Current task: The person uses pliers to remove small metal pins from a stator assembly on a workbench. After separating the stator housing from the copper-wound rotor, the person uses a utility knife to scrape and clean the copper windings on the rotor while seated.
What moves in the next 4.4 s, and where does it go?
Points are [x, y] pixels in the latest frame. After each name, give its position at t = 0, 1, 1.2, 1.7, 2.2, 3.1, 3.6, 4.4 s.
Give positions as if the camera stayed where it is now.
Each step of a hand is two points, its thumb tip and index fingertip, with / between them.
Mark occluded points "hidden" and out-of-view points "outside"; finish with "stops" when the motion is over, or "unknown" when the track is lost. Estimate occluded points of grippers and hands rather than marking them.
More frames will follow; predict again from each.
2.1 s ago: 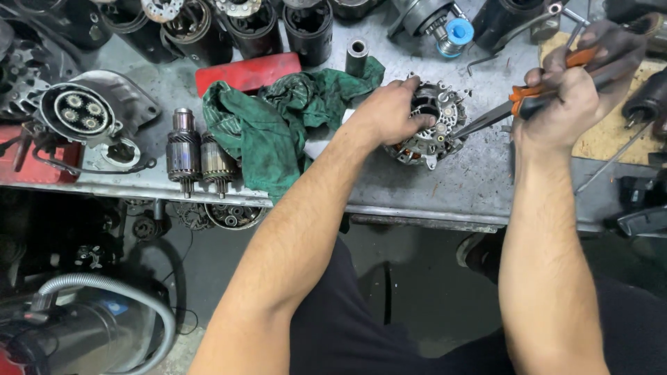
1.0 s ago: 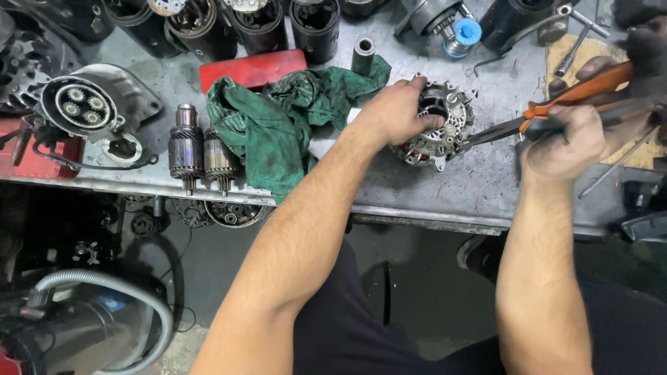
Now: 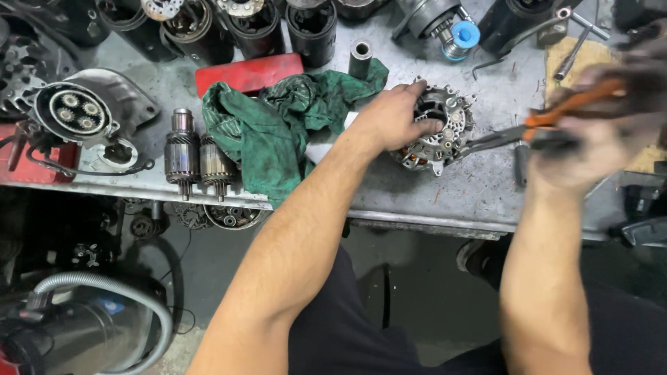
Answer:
orange-handled needle-nose pliers: [536, 126] [540, 145] [515, 144] [488, 200] [529, 161] [494, 164] [533, 166] [471, 200]
round metal alternator stator housing: [431, 127] [430, 128] [430, 128] [434, 123] [446, 127] [453, 133] [452, 134] [448, 137]
left hand: [437, 129]/[419, 83] [484, 162]/[486, 146] [458, 162]/[463, 151] [443, 150]/[460, 70] [466, 173]/[421, 104] [440, 181]/[430, 109] [437, 182]/[435, 114] [435, 169]/[432, 119]
right hand: [573, 116]/[643, 66] [613, 121]/[623, 119] [546, 118]/[606, 95] [485, 217]/[471, 193] [513, 174]/[523, 153] [497, 178]/[502, 151] [514, 169]/[523, 162] [476, 201]/[458, 202]

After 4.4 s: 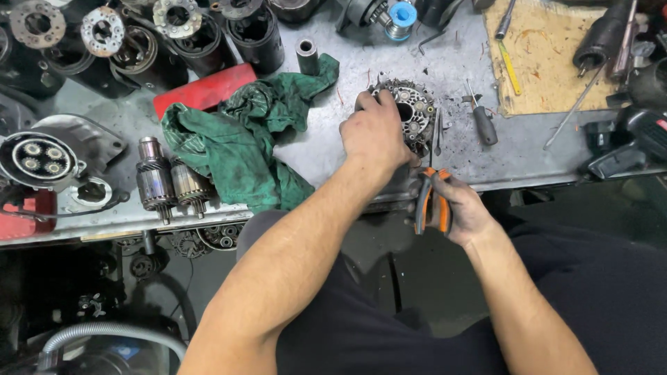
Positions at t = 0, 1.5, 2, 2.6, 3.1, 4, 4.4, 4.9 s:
orange-handled needle-nose pliers: [435, 175] [431, 202] [426, 207] [433, 207] [438, 204] [446, 194] [509, 139] [473, 152]
round metal alternator stator housing: [399, 119] [400, 124] [408, 125] [414, 129] [412, 126] [389, 112] [392, 115] [406, 126]
left hand: [396, 152]/[381, 105] [385, 172]/[376, 108] [399, 165]/[382, 121] [398, 153]/[387, 133] [394, 151]/[386, 125] [389, 136]/[362, 75] [425, 150]/[362, 79] [397, 168]/[400, 81]
right hand: [438, 175]/[423, 179] [434, 203]/[417, 204] [418, 210]/[412, 209] [426, 205]/[424, 206] [439, 209]/[433, 206] [444, 199]/[435, 194] [504, 152]/[501, 156] [472, 168]/[469, 155]

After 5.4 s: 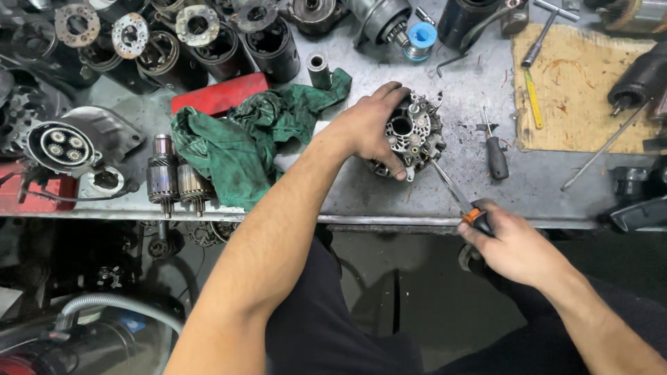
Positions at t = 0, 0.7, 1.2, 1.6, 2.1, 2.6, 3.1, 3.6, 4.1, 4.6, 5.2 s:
orange-handled needle-nose pliers: [472, 215] [434, 216] [433, 219] [432, 217] [461, 202] [491, 209] [492, 158] [458, 158] [459, 156] [459, 166] [466, 163]
left hand: [393, 180]/[403, 88] [400, 177]/[406, 87] [401, 180]/[407, 87] [393, 179]/[403, 86] [390, 178]/[403, 87] [387, 178]/[404, 87] [401, 179]/[392, 104] [386, 177]/[412, 114] [394, 175]/[404, 117] [392, 171]/[393, 124] [393, 172]/[391, 129]
right hand: [467, 229]/[474, 234] [422, 223]/[433, 213] [416, 228]/[433, 211] [422, 229]/[433, 216] [461, 219]/[463, 197] [496, 230]/[496, 209] [507, 165]/[498, 139] [473, 170]/[461, 142] [476, 163]/[463, 144] [472, 175]/[462, 155] [481, 174]/[468, 148]

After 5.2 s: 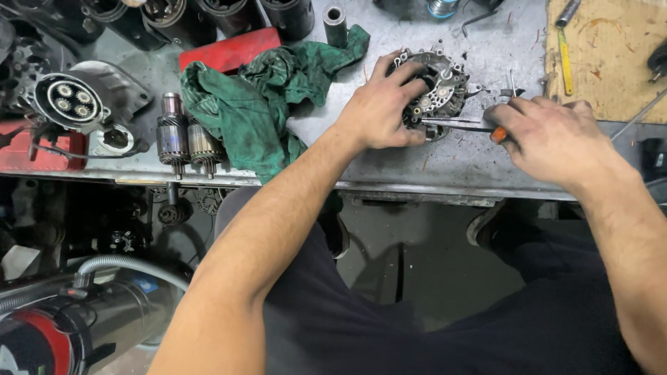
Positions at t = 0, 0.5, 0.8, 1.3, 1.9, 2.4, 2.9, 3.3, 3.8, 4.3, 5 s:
orange-handled needle-nose pliers: [497, 129] [496, 139] [495, 146] [549, 122] [539, 133] [549, 123] [503, 144] [529, 124] [527, 130] [505, 157] [459, 176]
round metal alternator stator housing: [429, 95] [432, 97] [433, 97] [432, 100] [426, 99] [438, 100] [440, 94] [442, 93] [445, 96] [453, 82] [463, 86]
left hand: [419, 137]/[420, 91] [416, 138]/[425, 92] [413, 138]/[427, 91] [405, 156]/[430, 88] [376, 141]/[416, 53] [423, 149]/[409, 64] [431, 111]/[389, 71] [401, 79]/[402, 61] [390, 136]/[445, 42] [438, 134]/[428, 61] [439, 139]/[458, 38]
right hand: [514, 141]/[501, 113] [509, 148]/[500, 124] [505, 157]/[493, 133] [559, 134]/[563, 110] [540, 150]/[542, 126] [549, 141]/[559, 126] [503, 156]/[486, 157] [526, 136]/[514, 129] [525, 143]/[510, 139] [505, 168]/[488, 166] [443, 186]/[449, 174]

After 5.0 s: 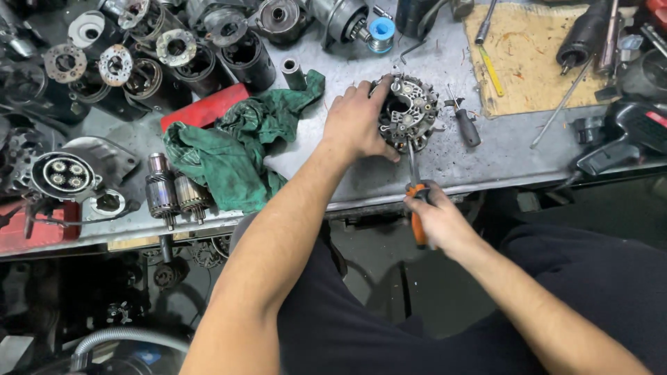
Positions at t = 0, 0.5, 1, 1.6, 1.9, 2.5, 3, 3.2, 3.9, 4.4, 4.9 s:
orange-handled needle-nose pliers: [417, 190] [417, 192] [436, 189] [439, 161] [465, 161] [474, 145] [433, 169] [422, 169] [395, 170] [396, 181] [399, 161]
left hand: [393, 160]/[387, 76] [386, 159]/[384, 73] [380, 159]/[384, 77] [388, 147]/[386, 79] [370, 142]/[392, 105] [372, 156]/[392, 136] [374, 147]/[388, 135] [377, 150]/[385, 141] [365, 136]/[370, 118] [402, 132]/[400, 139] [380, 118]/[376, 116]
right hand: [404, 201]/[409, 189] [413, 208]/[408, 196] [431, 201]/[429, 191] [439, 173]/[432, 162] [478, 163]/[457, 157] [489, 157]/[469, 146] [413, 166]/[426, 160] [404, 178]/[409, 167] [388, 180]/[388, 165] [389, 196]/[387, 191] [396, 176]/[389, 171]

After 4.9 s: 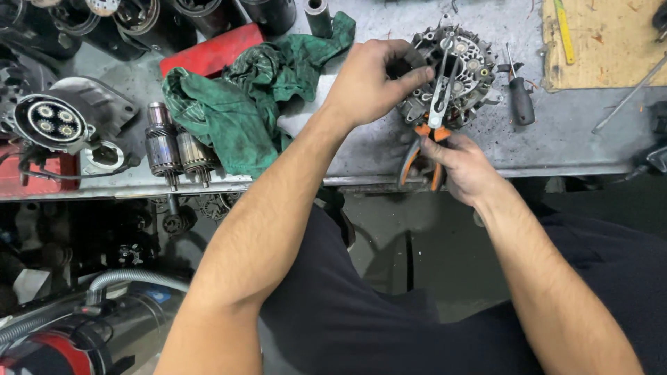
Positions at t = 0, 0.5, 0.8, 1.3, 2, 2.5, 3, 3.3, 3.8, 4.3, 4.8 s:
orange-handled needle-nose pliers: [432, 129] [435, 129] [436, 128] [469, 129] [453, 128] [455, 128] [510, 114] [475, 136] [456, 131] [486, 124] [447, 133]
round metal alternator stator housing: [449, 77] [446, 77] [449, 77] [436, 78] [441, 77] [445, 77] [442, 80] [436, 76] [445, 77] [433, 76] [440, 74]
left hand: [425, 77]/[418, 73] [420, 83]/[415, 79] [418, 83]/[414, 76] [413, 87]/[419, 67] [417, 96]/[423, 75] [420, 98]/[425, 78] [477, 127]/[446, 49] [447, 123]/[446, 56] [417, 131]/[436, 52] [440, 128]/[453, 66] [410, 126]/[439, 46]
right hand: [428, 147]/[419, 139] [431, 139]/[422, 140] [425, 130]/[423, 135] [470, 136]/[455, 136] [450, 134]/[438, 136] [445, 128]/[441, 137] [529, 113]/[500, 121] [478, 141]/[456, 148] [459, 135]/[424, 140] [489, 132]/[462, 133] [447, 141]/[417, 144]

